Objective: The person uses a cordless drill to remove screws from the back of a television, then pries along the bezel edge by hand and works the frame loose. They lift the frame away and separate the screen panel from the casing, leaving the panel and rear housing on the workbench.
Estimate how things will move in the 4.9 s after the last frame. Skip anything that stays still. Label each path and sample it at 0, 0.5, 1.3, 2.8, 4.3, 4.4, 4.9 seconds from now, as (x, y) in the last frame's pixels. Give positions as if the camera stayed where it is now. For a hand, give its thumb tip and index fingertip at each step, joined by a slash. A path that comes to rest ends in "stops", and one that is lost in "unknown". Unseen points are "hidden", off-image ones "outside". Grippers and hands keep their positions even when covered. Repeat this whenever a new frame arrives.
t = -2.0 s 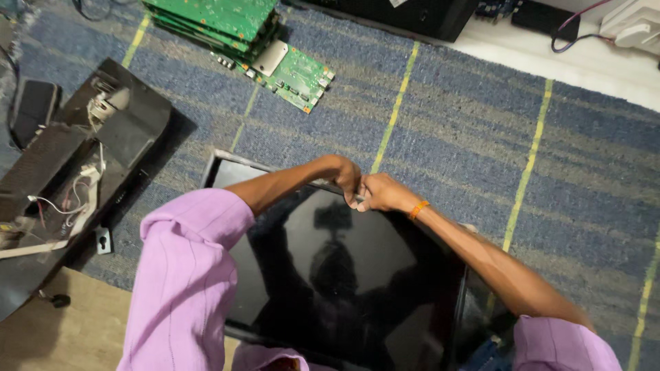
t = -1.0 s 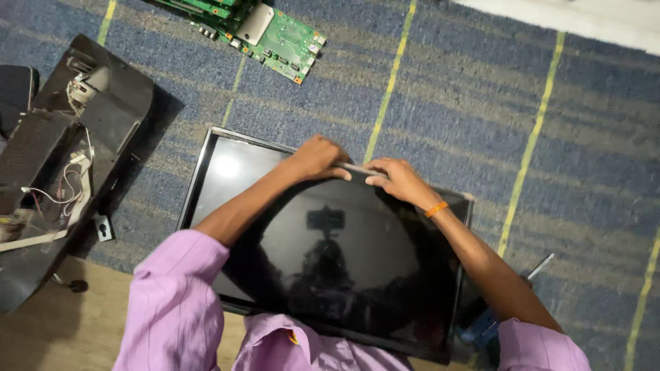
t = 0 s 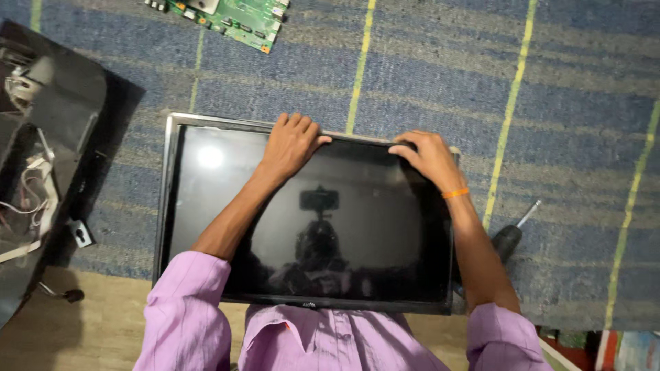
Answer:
black plastic TV bezel frame: (306, 216) (314, 220) (317, 235) (413, 70) (294, 230) stops
black LCD screen panel with green circuit strip: (309, 217) (309, 217) (309, 217) (309, 217) (312, 215) (310, 216) (299, 238)
left hand: (330, 141)/(313, 135) (374, 143)/(361, 134) (344, 138)/(336, 128) (194, 286)/(196, 278) (254, 265)/(257, 268) (253, 267)/(256, 269) (244, 280)/(253, 263)
right hand: (388, 147)/(392, 138) (407, 149)/(411, 138) (442, 211)/(452, 189) (574, 61)/(548, 71) (421, 280)/(421, 277) (430, 282)/(429, 274) (456, 281)/(453, 282)

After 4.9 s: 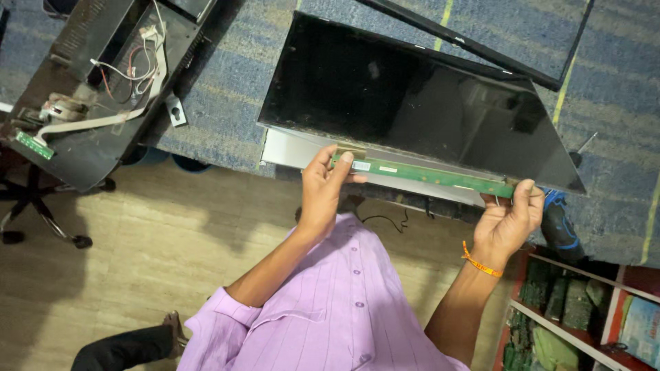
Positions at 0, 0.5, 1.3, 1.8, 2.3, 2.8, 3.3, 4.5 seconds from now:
black LCD screen panel with green circuit strip: (415, 108) (416, 113) (457, 79) outside outside outside outside hidden
left hand: (346, 156)/(350, 148) (344, 161)/(345, 158) (374, 54)/(373, 37) (284, 96)/(292, 92) (231, 194)/(239, 189) (256, 210)/(261, 208) (247, 182)/(246, 183) (276, 158)/(271, 178)
right hand: (530, 185)/(524, 189) (524, 187)/(518, 194) (473, 114)/(528, 75) outside outside outside unknown

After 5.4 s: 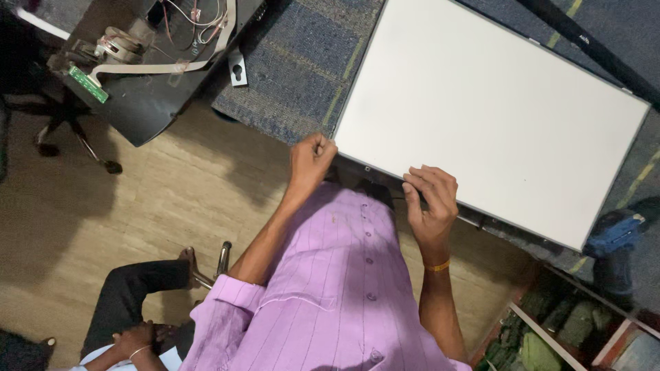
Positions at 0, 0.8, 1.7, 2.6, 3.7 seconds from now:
left hand: (332, 142)/(324, 155) (316, 134)/(306, 154) (285, 124)/(287, 143) (339, 176)/(347, 181) (173, 146)/(187, 151)
right hand: (407, 182)/(407, 176) (408, 196)/(413, 188) (549, 239)/(537, 234) (506, 169)/(501, 164) (126, 136)/(119, 128)

